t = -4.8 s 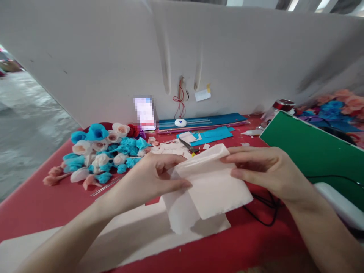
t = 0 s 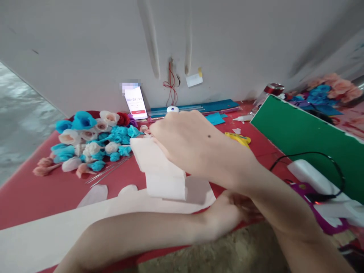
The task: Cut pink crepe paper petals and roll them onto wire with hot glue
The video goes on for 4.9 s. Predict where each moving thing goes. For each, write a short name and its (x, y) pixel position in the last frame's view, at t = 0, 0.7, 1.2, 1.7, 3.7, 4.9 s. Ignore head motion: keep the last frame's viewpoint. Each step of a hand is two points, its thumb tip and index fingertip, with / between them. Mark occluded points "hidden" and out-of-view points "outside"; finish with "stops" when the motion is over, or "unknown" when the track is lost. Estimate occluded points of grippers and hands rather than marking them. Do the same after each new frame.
folded pale pink crepe paper strip: (159, 167) (177, 164) (175, 184) (169, 184) (183, 168) (180, 168)
right hand: (173, 136)/(165, 150) (193, 123)/(189, 135) (176, 156)/(178, 163) (176, 162)/(173, 166) (194, 140)/(195, 146) (177, 155)/(185, 147)

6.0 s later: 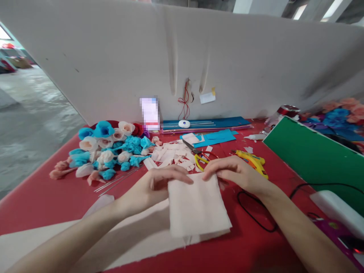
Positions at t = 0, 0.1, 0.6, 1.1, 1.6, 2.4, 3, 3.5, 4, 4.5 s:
folded pale pink crepe paper strip: (197, 205) (196, 203) (191, 200) (192, 200) (195, 188) (187, 171) (197, 230) (194, 222) (205, 201) (186, 170)
left hand: (176, 192)/(193, 186) (169, 190)/(193, 184) (180, 195)/(192, 193) (172, 201)/(196, 203) (163, 158)/(182, 156) (186, 181)/(186, 179) (173, 206)/(197, 197) (186, 195)/(193, 196) (179, 189)/(192, 195) (185, 178)/(184, 189)
right hand: (216, 173)/(205, 181) (214, 173)/(207, 184) (212, 189)/(212, 200) (198, 190)/(198, 195) (210, 174)/(208, 178) (202, 183)/(200, 184) (223, 205)/(209, 203) (224, 201)/(226, 218) (206, 184)/(207, 191) (186, 206)/(186, 195)

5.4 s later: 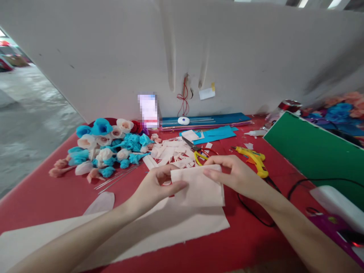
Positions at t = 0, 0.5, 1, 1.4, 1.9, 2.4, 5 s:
folded pale pink crepe paper strip: (198, 187) (196, 188) (188, 158) (179, 165) (180, 163) (164, 150) (157, 139)
scissors with red and yellow handles: (196, 151) (196, 151) (196, 151) (196, 151) (196, 152) (212, 150) (193, 193)
left hand: (188, 182)/(184, 182) (188, 179)/(183, 182) (173, 156)/(184, 157) (169, 159)/(176, 157) (172, 159)/(176, 157) (158, 151)/(157, 150) (147, 145)/(147, 142)
right hand: (204, 172)/(207, 178) (214, 151)/(210, 170) (210, 165)/(207, 168) (199, 171)/(200, 168) (199, 155)/(200, 149) (206, 161)/(201, 155) (204, 229)/(174, 205)

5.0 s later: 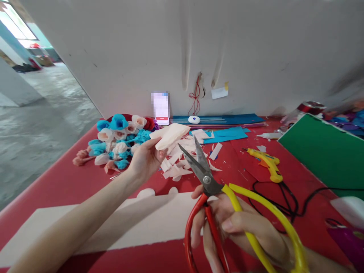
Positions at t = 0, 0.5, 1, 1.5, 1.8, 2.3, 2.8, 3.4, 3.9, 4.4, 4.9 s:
folded pale pink crepe paper strip: (171, 136) (172, 136) (172, 138) (175, 143) (176, 144) (176, 146) (172, 144) (174, 147) stops
scissors with red and yellow handles: (213, 188) (213, 189) (214, 187) (213, 187) (214, 187) (215, 190) (214, 196) (219, 194) (218, 196) (221, 199) (214, 203)
left hand: (160, 141)/(162, 138) (162, 142)/(165, 139) (162, 141)/(165, 140) (167, 139)/(172, 137) (179, 151)/(178, 137) (177, 157)/(177, 141) (176, 155)/(174, 140) (177, 157)/(178, 144) (174, 152)/(172, 141) (176, 152)/(174, 142) (175, 152)/(174, 144)
right hand: (220, 225)/(187, 199) (228, 233)/(203, 207) (227, 229)/(206, 205) (214, 220)/(194, 228) (209, 214)/(197, 220) (206, 203)/(197, 197) (208, 202)/(198, 202) (207, 202)/(199, 200) (203, 204)/(198, 200) (213, 203)/(206, 215) (207, 230)/(195, 211)

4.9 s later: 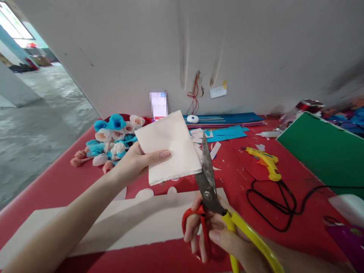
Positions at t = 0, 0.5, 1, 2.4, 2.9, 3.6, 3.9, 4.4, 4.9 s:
folded pale pink crepe paper strip: (169, 148) (178, 159) (180, 162) (183, 170) (181, 175) (180, 170) (167, 191) (163, 208) (166, 202)
scissors with red and yellow handles: (212, 202) (215, 200) (218, 202) (221, 199) (217, 199) (227, 161) (214, 168) (210, 164) (204, 165)
left hand: (172, 152)/(171, 144) (180, 164)/(183, 151) (179, 167)/(183, 155) (185, 173)/(186, 162) (183, 178)/(184, 172) (183, 171)/(184, 164) (170, 192)/(168, 192) (169, 208)/(171, 205) (167, 204)/(174, 203)
right hand: (205, 230)/(193, 211) (204, 219)/(196, 209) (209, 205)/(200, 212) (208, 196)/(204, 216) (203, 209)/(194, 214) (218, 162)/(217, 171) (212, 170)/(216, 169) (214, 166)/(208, 160) (174, 184)/(174, 187)

